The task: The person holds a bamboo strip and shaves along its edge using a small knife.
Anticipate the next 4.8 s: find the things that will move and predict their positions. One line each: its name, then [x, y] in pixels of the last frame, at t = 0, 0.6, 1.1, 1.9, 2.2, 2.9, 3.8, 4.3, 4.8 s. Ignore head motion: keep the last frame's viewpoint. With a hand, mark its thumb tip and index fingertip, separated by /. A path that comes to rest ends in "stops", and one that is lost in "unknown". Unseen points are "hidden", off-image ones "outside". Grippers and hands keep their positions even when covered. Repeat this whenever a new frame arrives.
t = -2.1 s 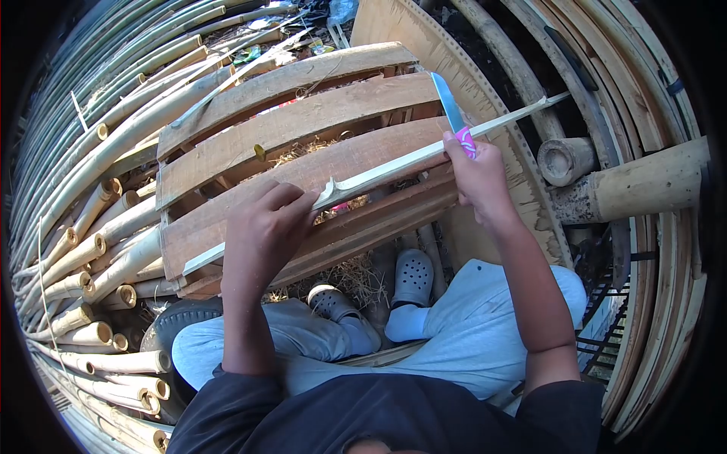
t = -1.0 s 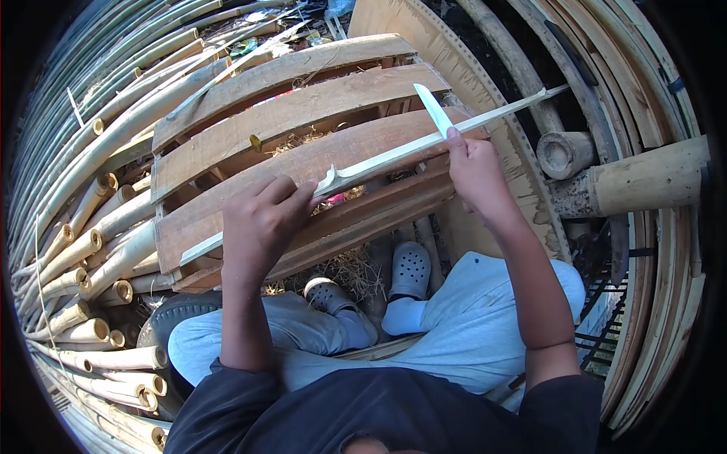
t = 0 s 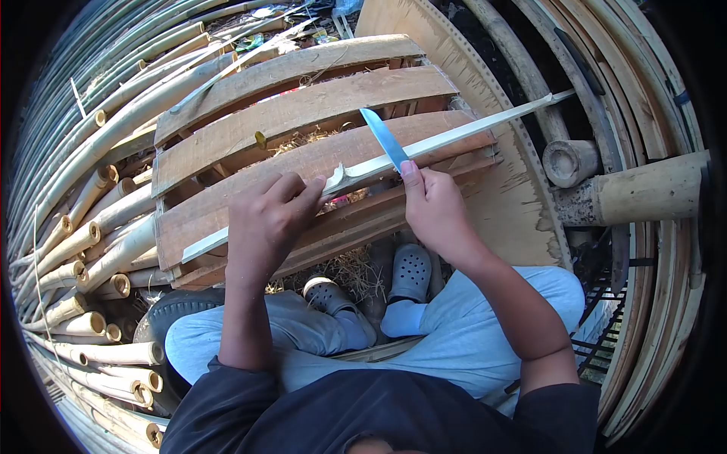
small knife with pink patterned handle: [398, 158] [401, 156] [393, 165] [386, 166] [406, 150] [369, 184] [374, 170] [379, 163] [421, 125]
right hand: [404, 162]/[408, 198] [410, 167]/[407, 193] [396, 179]/[391, 207] [390, 179]/[387, 208] [405, 167]/[398, 196] [367, 195]/[366, 219] [373, 188]/[372, 212] [355, 190]/[363, 177] [393, 164]/[396, 171]

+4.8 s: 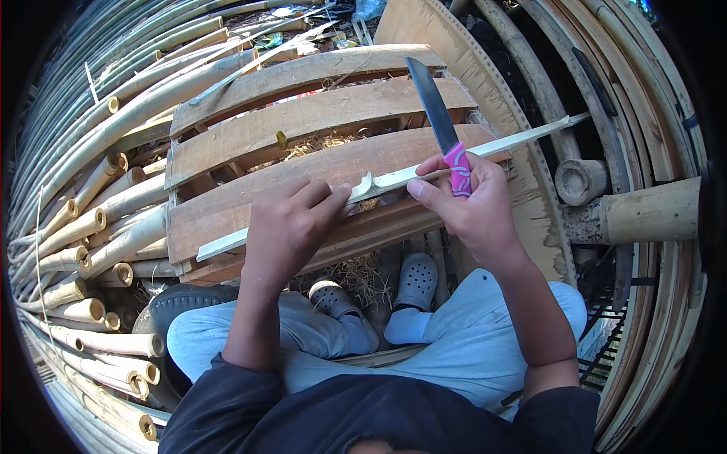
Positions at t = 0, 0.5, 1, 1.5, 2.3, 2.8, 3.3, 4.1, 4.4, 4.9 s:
pale split bamboo strip: [400, 177] [392, 172] [398, 169] [393, 166] [389, 168] [385, 167] [393, 174] [405, 185] stops
small knife with pink patterned handle: [448, 138] [485, 142] [458, 151] [478, 139] [418, 162] [435, 153] [459, 145] [464, 180] [453, 178] [435, 182]
left hand: [340, 209]/[344, 192] [319, 206]/[320, 190] [325, 203]/[326, 186] stops
right hand: [418, 175]/[420, 181] [484, 147]/[484, 173] [463, 156]/[457, 192] [472, 146]/[464, 186] [427, 164]/[422, 195] [438, 167]/[430, 190] [448, 163]/[436, 187] [478, 187]/[479, 211] [452, 193]/[454, 219] [443, 192]/[445, 220]

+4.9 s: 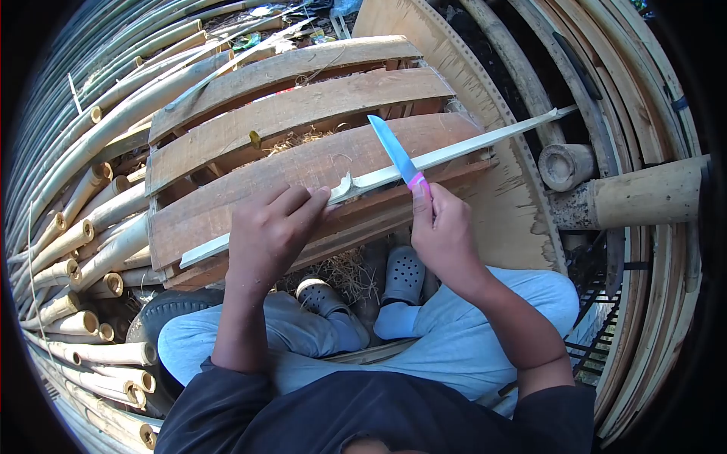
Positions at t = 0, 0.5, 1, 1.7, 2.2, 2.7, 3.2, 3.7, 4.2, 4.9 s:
pale split bamboo strip: [383, 176] [383, 174] [369, 172] [351, 180] [345, 177] [356, 179] [360, 179] [357, 171] [357, 173] [350, 176]
small knife with pink patterned handle: [410, 173] [377, 195] [446, 141] [407, 156] [385, 191] [441, 164] [455, 154] [530, 139] [501, 144] [468, 148]
left hand: [324, 213]/[326, 194] [322, 210]/[322, 194] [291, 209]/[289, 198] [314, 204]/[314, 184] [311, 192]/[304, 181] [307, 195]/[307, 189] [306, 195]/[306, 192] [292, 193]/[287, 190] stops
right hand: [419, 182]/[423, 212] [379, 209]/[388, 234] [441, 159]/[448, 168] [411, 167]/[416, 156] [403, 218]/[400, 195] [453, 183]/[467, 187] [465, 169]/[476, 182] [538, 142]/[525, 162] [510, 144]/[498, 171] [465, 160]/[458, 183]

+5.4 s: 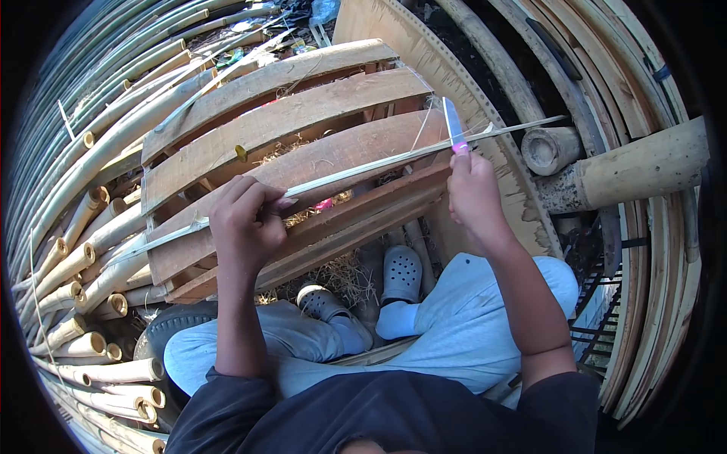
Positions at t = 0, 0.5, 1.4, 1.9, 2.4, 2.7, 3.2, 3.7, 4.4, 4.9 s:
small knife with pink patterned handle: [457, 137] [406, 158] [439, 125] [415, 141] [446, 122] [438, 126] [425, 137] [418, 144] [442, 135] [480, 120]
left hand: [278, 201]/[274, 197] [277, 201]/[279, 196] [254, 202]/[251, 194] [271, 201]/[266, 193] [272, 201]/[265, 194] [275, 204]/[269, 195] [282, 205]/[275, 194] [287, 204]/[280, 193] [285, 201]/[276, 192] [281, 199]/[274, 190]
right hand: [457, 152]/[447, 180] [406, 177]/[405, 198] [444, 132]/[436, 149] [418, 151]/[421, 175] [444, 129]/[446, 156] [443, 136]/[443, 157] [435, 147]/[436, 169] [423, 157]/[424, 178] [449, 148]/[449, 168] [476, 131]/[475, 151]

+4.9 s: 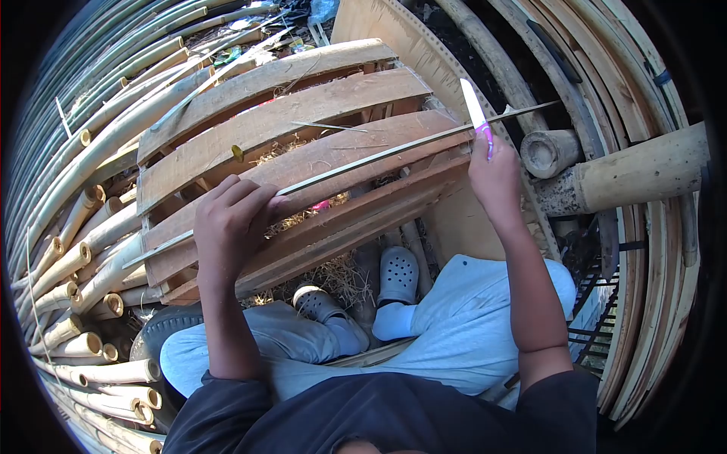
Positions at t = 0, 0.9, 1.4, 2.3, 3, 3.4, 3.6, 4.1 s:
pale split bamboo strip: [332, 173] [336, 180] [339, 179] [312, 163] [306, 160] [320, 169] [321, 167] [321, 181]
small knife with pink patterned handle: [479, 123] [434, 146] [442, 147] [412, 237] [432, 137] [427, 147] [425, 131] [434, 123]
left hand: [278, 201]/[270, 191] [286, 206]/[278, 194] [287, 207]/[279, 195] [270, 191]/[258, 187] [267, 187]/[256, 185] [270, 205]/[265, 184] [277, 206]/[275, 182] [261, 220]/[265, 205]
right hand: [475, 133]/[474, 154] [440, 154]/[439, 176] [445, 159]/[443, 180] [439, 227]/[451, 247] [445, 143]/[457, 161] [443, 157]/[440, 167] [435, 148]/[436, 148] [433, 140]/[440, 114]

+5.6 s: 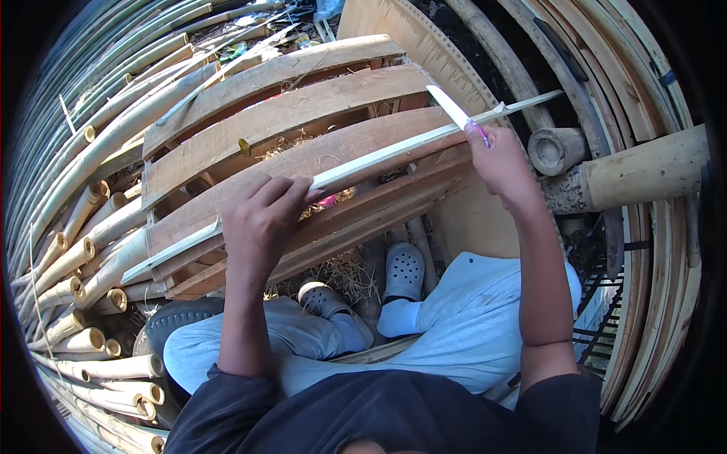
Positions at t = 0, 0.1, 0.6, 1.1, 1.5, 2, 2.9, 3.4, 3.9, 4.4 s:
small knife with pink patterned handle: [463, 120] [460, 123] [454, 133] [458, 131] [399, 162] [439, 141] [364, 175] [475, 121] [491, 113] [480, 115]
right hand: [470, 118]/[471, 138] [463, 127]/[463, 148] [453, 137]/[451, 160] [456, 139]/[454, 168] [398, 172]/[405, 199] [436, 151]/[434, 177] [364, 186]/[374, 205] [478, 132]/[481, 152] [472, 129]/[478, 145] [458, 138]/[465, 147]

